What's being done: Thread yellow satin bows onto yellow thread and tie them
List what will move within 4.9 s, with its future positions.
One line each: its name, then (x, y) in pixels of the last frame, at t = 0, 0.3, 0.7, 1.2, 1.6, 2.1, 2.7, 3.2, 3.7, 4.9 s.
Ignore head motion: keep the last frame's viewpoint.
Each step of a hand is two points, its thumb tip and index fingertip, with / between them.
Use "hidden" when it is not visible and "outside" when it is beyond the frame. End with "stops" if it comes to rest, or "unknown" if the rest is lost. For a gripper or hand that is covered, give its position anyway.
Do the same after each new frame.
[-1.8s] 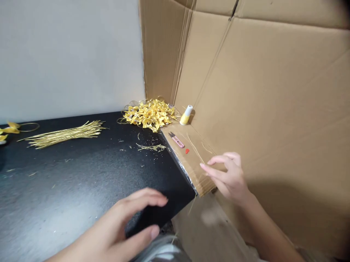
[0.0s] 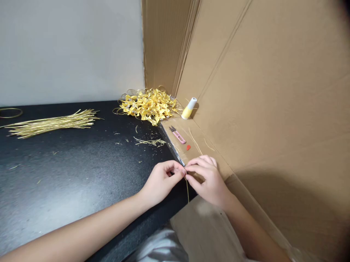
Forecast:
long yellow thread with needle: (187, 186) (185, 186) (193, 172) (196, 184) (191, 184) (191, 180) (195, 184) (192, 186) (191, 194) (188, 171)
left hand: (187, 171)/(184, 177) (190, 173)/(185, 173) (199, 187)/(199, 202) (213, 222)/(209, 245) (208, 234)/(207, 255) (205, 237)/(205, 251) (213, 259)/(217, 261) (199, 251)/(207, 253) outside outside
right hand: (187, 173)/(184, 173) (188, 171)/(186, 175) (197, 152)/(193, 155) (187, 133)/(189, 135) (188, 134)/(189, 135) (188, 135)/(189, 135) (189, 133)/(189, 134) (189, 133)/(189, 134) (190, 134)/(189, 133) (184, 194)/(185, 185)

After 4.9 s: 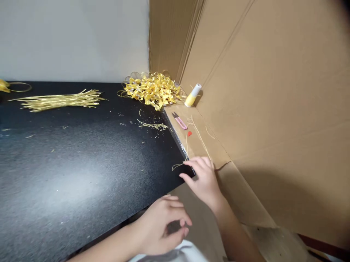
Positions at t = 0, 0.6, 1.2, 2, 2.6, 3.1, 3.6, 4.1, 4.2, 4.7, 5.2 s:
long yellow thread with needle: (187, 151) (197, 151) (201, 150) (201, 150) (203, 148) (202, 148) (202, 148) (202, 148) (202, 148) (202, 148) hidden
long yellow thread with needle: (201, 138) (201, 138) (201, 138) (201, 138) (201, 138) (201, 138) (201, 138) (201, 138) (201, 138) (201, 148) hidden
left hand: (185, 231)/(192, 232) (169, 239)/(174, 245) (171, 246)/(172, 251) (168, 237)/(165, 240) (169, 235)/(166, 239) (167, 235)/(167, 241) (164, 232)/(166, 239) (163, 232)/(168, 231) (162, 233)/(167, 231) (159, 232)/(163, 229) (120, 174)/(124, 147)
right hand: (183, 173)/(184, 166) (219, 171)/(219, 175) (194, 195)/(194, 200) (194, 126)/(194, 129) (211, 176)/(214, 186) (205, 192)/(205, 197) (205, 195)/(201, 201) (210, 170)/(209, 172) (203, 135)/(203, 135) (194, 118)/(194, 120) (121, 79)/(127, 89)

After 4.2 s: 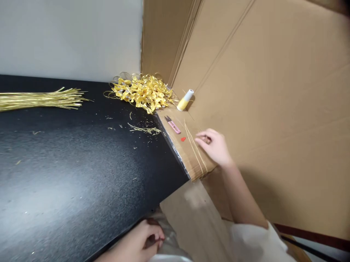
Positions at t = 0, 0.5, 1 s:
left hand: (155, 244)/(161, 241) (153, 243)/(157, 239) (118, 186)/(121, 157)
right hand: (197, 140)/(196, 140) (187, 122)/(187, 125) (121, 86)/(126, 95)

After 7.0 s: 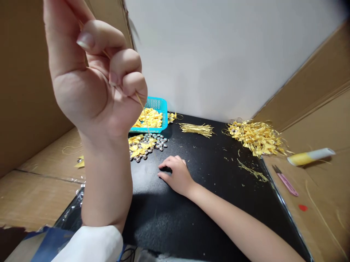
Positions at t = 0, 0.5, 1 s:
long yellow thread with needle: (142, 106) (138, 108) (152, 142)
left hand: outside outside (95, 41)/(109, 43)
right hand: (157, 175)/(158, 171) (160, 173)/(161, 176) (179, 198)/(180, 200)

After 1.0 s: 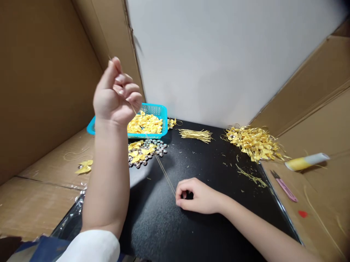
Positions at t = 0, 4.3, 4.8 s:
long yellow thread with needle: (153, 148) outside outside
needle with short yellow thread: hidden outside (327, 204)
right hand: (178, 204)/(180, 206) outside/(347, 215) (321, 197)/(319, 196)

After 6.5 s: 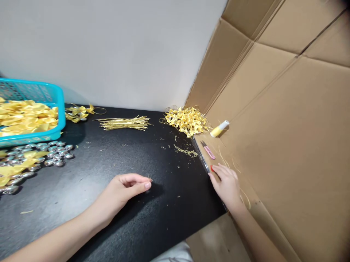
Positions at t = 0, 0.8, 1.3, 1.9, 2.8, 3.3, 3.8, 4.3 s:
needle with short yellow thread: (150, 180) (147, 170) (148, 174) (148, 174) stops
red needle threader: (212, 168) (167, 158) (168, 171) (167, 172) (166, 171) (167, 170) (167, 171) (164, 173)
left hand: (154, 185)/(149, 187) (149, 176)/(148, 179) (150, 177)/(153, 173) (150, 177)/(152, 172) (150, 176)/(152, 171) stops
right hand: (212, 173)/(211, 169) (156, 159)/(155, 162) (157, 167)/(155, 170) (156, 168)/(154, 170) (156, 168)/(154, 169) (156, 167)/(155, 168) (156, 167)/(155, 169) (154, 170)/(152, 171)

